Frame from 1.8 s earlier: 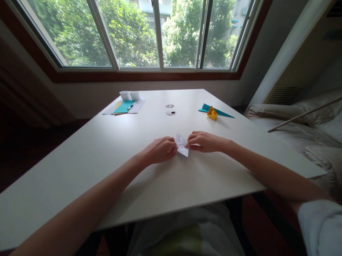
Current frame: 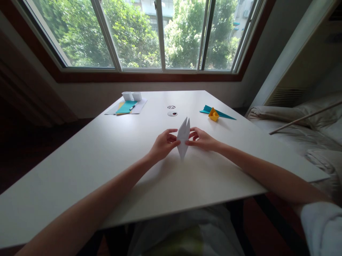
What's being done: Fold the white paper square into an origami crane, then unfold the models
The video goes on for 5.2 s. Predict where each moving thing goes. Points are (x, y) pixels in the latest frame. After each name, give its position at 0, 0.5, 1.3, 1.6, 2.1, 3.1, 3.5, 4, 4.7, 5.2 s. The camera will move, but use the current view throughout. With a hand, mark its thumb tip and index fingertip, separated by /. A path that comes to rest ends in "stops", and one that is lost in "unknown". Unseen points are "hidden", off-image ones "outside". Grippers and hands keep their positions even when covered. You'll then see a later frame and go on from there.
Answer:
white origami crane: (183, 138) (186, 146) (185, 152) (184, 152) (183, 148) (183, 148) (183, 148) (182, 152) stops
left hand: (181, 142)/(179, 132) (179, 140)/(181, 140) (178, 148)/(183, 150) (178, 150)/(183, 149) (178, 151)/(182, 150) (179, 145)/(177, 148) (179, 145)/(180, 144) (177, 147)/(185, 150) (174, 150)/(184, 151) (172, 150)/(184, 149)
right hand: (186, 144)/(187, 135) (190, 141)/(189, 140) (192, 149)/(186, 148) (192, 152)/(186, 150) (190, 143)/(188, 145) (187, 142)/(186, 140) (187, 143)/(184, 139) (184, 145)/(185, 145) (183, 148)/(184, 145) (187, 149)/(185, 144)

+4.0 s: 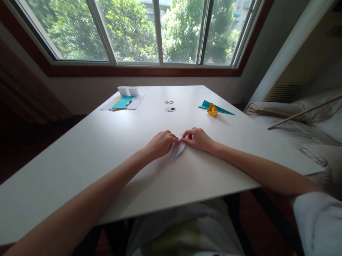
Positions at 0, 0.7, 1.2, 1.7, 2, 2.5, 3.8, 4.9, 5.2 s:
white origami crane: (179, 147) (179, 149) (179, 148) (180, 141) (181, 138) (179, 128) (177, 140) (179, 144) (180, 144)
left hand: (174, 142)/(182, 145) (171, 145)/(181, 147) (169, 145)/(182, 144) (175, 146)/(174, 136) (175, 145)/(176, 138) (173, 132)/(173, 130) (177, 140)/(175, 136) (175, 144)/(176, 142) (176, 141)/(177, 141)
right hand: (182, 140)/(182, 140) (180, 143)/(182, 141) (185, 144)/(182, 139) (184, 138)/(185, 136) (184, 136)/(185, 135) (186, 129)/(183, 130) (182, 135)/(183, 124) (183, 139)/(181, 138) (184, 140)/(182, 139)

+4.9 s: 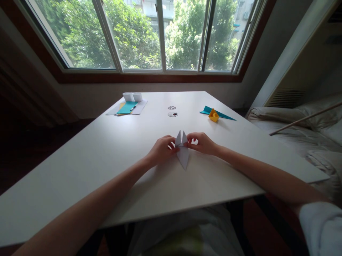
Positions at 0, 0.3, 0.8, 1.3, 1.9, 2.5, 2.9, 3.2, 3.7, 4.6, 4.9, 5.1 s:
left hand: (178, 149)/(179, 147) (179, 146)/(180, 146) (178, 145)/(178, 146) (185, 142)/(184, 143) (186, 141)/(186, 141) (186, 141)/(185, 140) (185, 138)/(184, 138) (185, 139)/(183, 140) (185, 139)/(183, 140) (184, 137)/(183, 138) stops
right hand: (186, 145)/(184, 144) (186, 145)/(185, 144) (186, 141)/(183, 138) (190, 137)/(183, 129) (189, 139)/(186, 137) (189, 139)/(187, 138) (190, 140)/(185, 139) (190, 140)/(186, 139) (189, 140)/(187, 137) stops

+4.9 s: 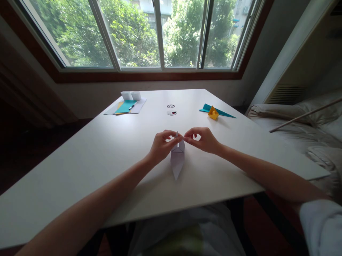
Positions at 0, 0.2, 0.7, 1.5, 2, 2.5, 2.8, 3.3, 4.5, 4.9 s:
white origami crane: (178, 153) (181, 151) (182, 149) (180, 141) (181, 146) (182, 145) (182, 143) (182, 128) (185, 139) (186, 138)
left hand: (182, 138)/(182, 138) (183, 138)/(183, 136) (180, 140)/(178, 140) (178, 140)/(177, 136) (180, 146)/(181, 138) (177, 145)/(179, 138) (176, 145)/(177, 138) (170, 134)/(164, 129) (184, 144)/(183, 142) (184, 143)/(181, 139)
right hand: (185, 139)/(185, 140) (186, 138)/(186, 138) (185, 142)/(185, 136) (187, 137)/(187, 131) (188, 146)/(191, 148) (191, 144)/(193, 147) (191, 144)/(194, 147) (191, 133)/(190, 133) (191, 125)/(191, 129) (193, 123)/(194, 126)

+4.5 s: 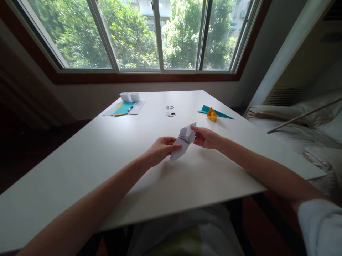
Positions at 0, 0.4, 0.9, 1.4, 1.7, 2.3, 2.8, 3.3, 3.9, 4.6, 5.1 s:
white origami crane: (184, 140) (185, 139) (185, 146) (181, 145) (181, 147) (183, 148) (182, 148) (182, 149) (181, 148) (181, 142) (182, 142)
left hand: (183, 145)/(182, 143) (183, 144)/(180, 140) (184, 143)/(181, 136) (180, 142)/(178, 143) (178, 144)/(176, 144) (179, 146)/(178, 146) (177, 146)/(176, 147) (181, 147)/(179, 142) (180, 146)/(179, 140) (183, 148)/(181, 151) (185, 149)/(181, 154)
right hand: (189, 127)/(189, 130) (192, 124)/(193, 127) (186, 131)/(187, 136) (185, 139)/(185, 137) (187, 140)/(190, 141) (183, 145)/(185, 145) (186, 145)/(187, 145) (186, 146)/(186, 146) (186, 145)/(189, 144) (191, 126)/(191, 128) (192, 125)/(194, 129)

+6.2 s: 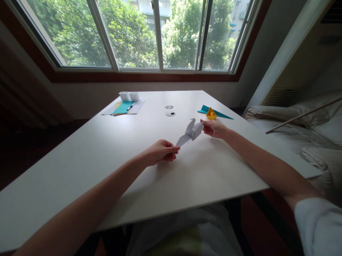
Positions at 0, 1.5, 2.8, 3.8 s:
white origami crane: (190, 134) (192, 134) (226, 121) (227, 120)
left hand: (183, 147)/(176, 154) (181, 146)/(177, 151) (175, 142)/(173, 147) (175, 142)/(172, 147)
right hand: (200, 120)/(201, 123) (194, 127)/(196, 122) (231, 117)/(232, 116) (233, 115)/(234, 115)

